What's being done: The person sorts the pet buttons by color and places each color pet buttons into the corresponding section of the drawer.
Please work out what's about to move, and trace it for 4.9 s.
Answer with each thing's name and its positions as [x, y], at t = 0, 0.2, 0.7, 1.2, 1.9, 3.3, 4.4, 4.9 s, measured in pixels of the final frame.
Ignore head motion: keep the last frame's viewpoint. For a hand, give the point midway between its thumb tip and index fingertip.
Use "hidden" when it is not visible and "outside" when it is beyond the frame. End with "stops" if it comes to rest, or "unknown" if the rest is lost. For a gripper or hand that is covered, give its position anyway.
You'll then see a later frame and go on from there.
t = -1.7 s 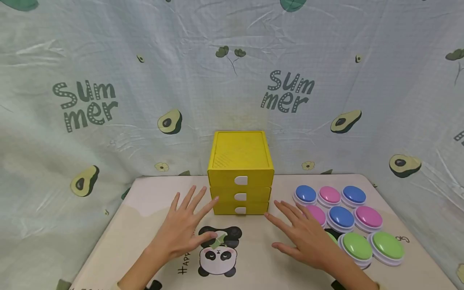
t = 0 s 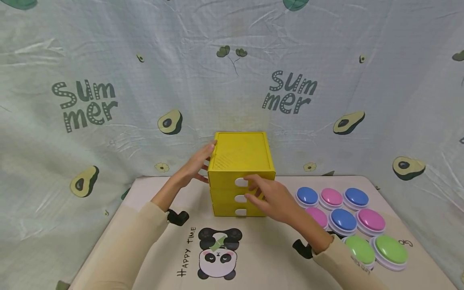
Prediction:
yellow drawer with white handle: [241, 180] [241, 180] [241, 179] [241, 181] [241, 184] [242, 200] [242, 207] [243, 207]
right hand: [241, 189] [240, 188] [240, 184] [240, 184] [241, 191] [241, 218] [241, 233] [248, 233]

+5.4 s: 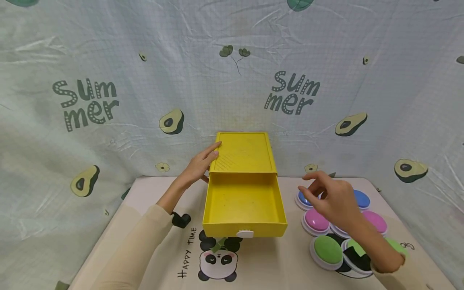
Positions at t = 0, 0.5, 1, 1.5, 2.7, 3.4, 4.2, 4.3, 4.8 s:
blue pet button: [304, 198] [304, 198] [304, 198] [306, 199] [312, 184] [306, 173] [256, 180] [249, 184] [233, 197]
right hand: [298, 186] [304, 181] [297, 196] [297, 201] [302, 185] [294, 174] [247, 184] [240, 187] [225, 200]

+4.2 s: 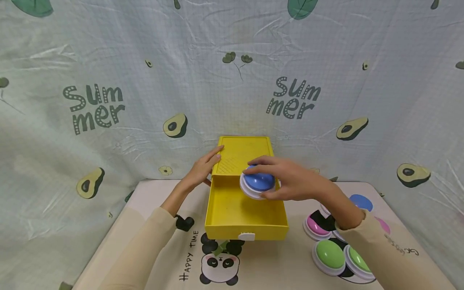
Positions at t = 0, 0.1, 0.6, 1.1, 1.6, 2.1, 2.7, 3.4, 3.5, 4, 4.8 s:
blue pet button: [257, 182] [250, 186] [235, 199] [231, 206] stops
right hand: [249, 186] [242, 189] [227, 203] [223, 210] [222, 212] [223, 211] [271, 179] [331, 176] [335, 177] [346, 190] [348, 202]

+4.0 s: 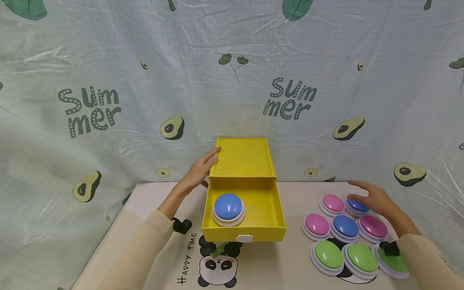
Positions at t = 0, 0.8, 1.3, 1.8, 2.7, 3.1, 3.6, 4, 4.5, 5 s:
blue pet button: [357, 205] [355, 203] [354, 195] [336, 180] [298, 175] [274, 182] [261, 193] [260, 198] stops
right hand: [344, 190] [346, 202] [344, 195] [326, 181] [288, 180] [266, 189] [252, 199] [251, 205] [247, 203] [246, 204]

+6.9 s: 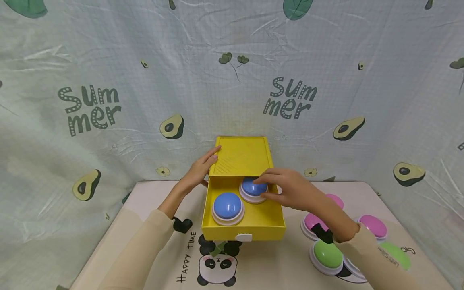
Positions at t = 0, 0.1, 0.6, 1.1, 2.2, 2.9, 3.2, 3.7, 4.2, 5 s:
blue pet button: [345, 221] [345, 221] [345, 221] [345, 221] [348, 230] [348, 229] [349, 223] [343, 203] [326, 192] [285, 188]
right hand: [256, 192] [264, 190] [314, 193] [335, 218] [335, 228] [335, 228] [337, 221] [329, 202] [307, 193] [270, 189]

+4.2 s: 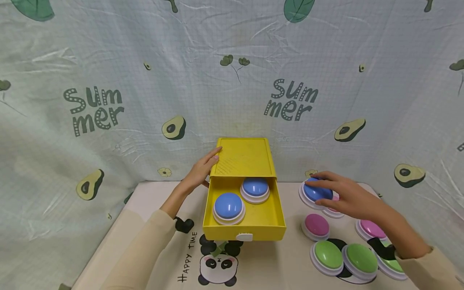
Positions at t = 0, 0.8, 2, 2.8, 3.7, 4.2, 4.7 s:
blue pet button: [317, 192] [277, 187] [259, 210] stops
right hand: [307, 194] [270, 190] [249, 214] [250, 218] [255, 220] [254, 216] [254, 215]

